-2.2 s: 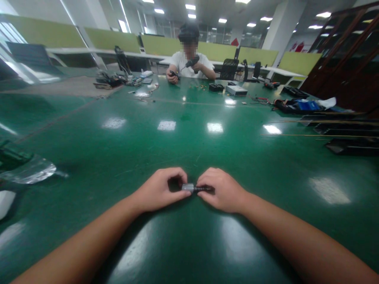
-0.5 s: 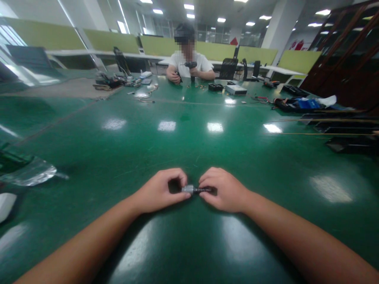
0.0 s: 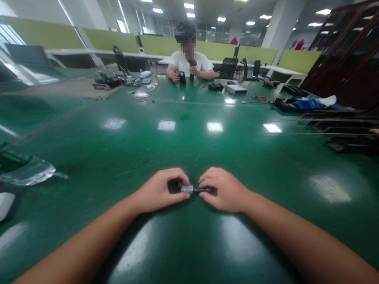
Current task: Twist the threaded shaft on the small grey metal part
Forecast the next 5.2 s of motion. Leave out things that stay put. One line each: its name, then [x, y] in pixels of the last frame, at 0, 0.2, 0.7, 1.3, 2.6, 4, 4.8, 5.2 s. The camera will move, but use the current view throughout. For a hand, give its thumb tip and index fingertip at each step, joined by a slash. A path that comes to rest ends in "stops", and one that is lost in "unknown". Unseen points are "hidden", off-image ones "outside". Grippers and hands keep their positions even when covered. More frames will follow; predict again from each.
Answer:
right hand: [203, 195]/[199, 194] [202, 196]/[200, 194] [204, 196]/[200, 194] [206, 195]/[203, 193] [210, 192]/[207, 191] [203, 193]/[201, 191] [198, 194]/[195, 190] [197, 195]/[195, 191]

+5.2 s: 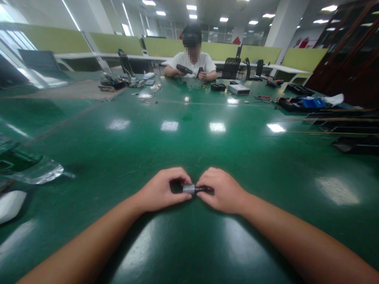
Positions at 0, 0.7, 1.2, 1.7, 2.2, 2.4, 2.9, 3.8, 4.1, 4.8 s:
small dark coil spring: [204, 189] [204, 188] [206, 188] [206, 188] [208, 188] [208, 188] [210, 187] [216, 185] [218, 185] [204, 187]
left hand: [190, 196]/[191, 188] [190, 195]/[191, 189] [190, 195]/[190, 188] [192, 193]/[179, 196] [191, 192]/[192, 187] stops
right hand: [199, 195]/[197, 191] [201, 194]/[199, 192] [203, 194]/[201, 192] [204, 193]/[202, 191] [205, 192]/[204, 190] [207, 192]/[204, 190] [210, 191]/[207, 190] [216, 189]/[213, 188] [217, 189]/[215, 188] [199, 193]/[197, 188]

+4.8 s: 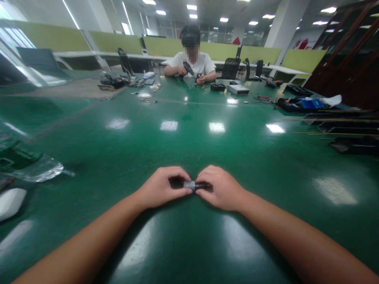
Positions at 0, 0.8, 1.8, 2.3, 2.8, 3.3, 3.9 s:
small dark coil spring: [204, 185] [204, 187] [205, 187] [206, 188] [206, 188] [209, 188] [214, 186]
right hand: [198, 191]/[197, 187] [200, 191]/[198, 188] [203, 192]/[200, 191] [204, 192]/[202, 191] [205, 192]/[202, 191] [209, 191]/[205, 190] [211, 189]/[207, 189]

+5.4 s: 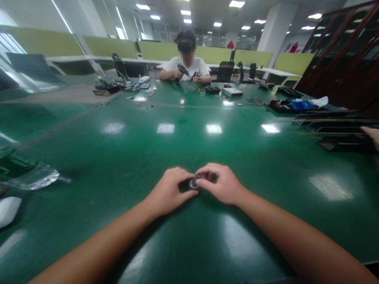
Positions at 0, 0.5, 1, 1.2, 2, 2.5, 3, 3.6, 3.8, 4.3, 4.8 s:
grey metal part with black shaft: [194, 183] [193, 182] [194, 182] [195, 181] [193, 182] [188, 180] [188, 172] [193, 180] stops
small dark coil spring: [199, 177] [197, 178] [197, 172] [197, 170] [199, 169] [212, 180] [209, 167] [195, 174] stops
left hand: [198, 192]/[198, 184] [199, 191]/[194, 187] [199, 191]/[196, 184] [199, 192]/[196, 184] [195, 189]/[194, 181] [188, 187]/[188, 178] [190, 179]/[190, 172] [196, 188]/[197, 182] stops
right hand: [197, 182]/[196, 179] [195, 185]/[194, 183] [196, 175]/[194, 172] [197, 173]/[194, 170] [200, 172]/[198, 169] [216, 183]/[210, 182] [208, 171]/[207, 168] [194, 178]/[193, 175] [193, 183]/[193, 179] [193, 180]/[192, 177] [193, 179]/[192, 175]

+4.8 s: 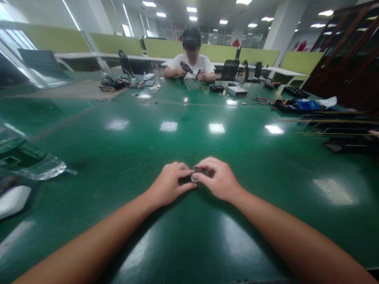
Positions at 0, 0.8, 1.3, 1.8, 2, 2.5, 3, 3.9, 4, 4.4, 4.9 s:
grey metal part with black shaft: [195, 177] [196, 177] [196, 177] [191, 176] [189, 173] [189, 178] stops
small dark coil spring: [196, 170] [198, 162] [197, 167] [211, 155] [216, 169] [211, 178] [211, 177] [201, 177] stops
right hand: [195, 176]/[194, 171] [198, 166]/[196, 163] [194, 170]/[193, 166] [208, 161]/[208, 159] [216, 174]/[214, 172] [211, 181]/[209, 180] [208, 180]/[208, 179] [200, 184]/[195, 176] [200, 183]/[195, 177] [196, 183]/[193, 179] [197, 183]/[194, 180]

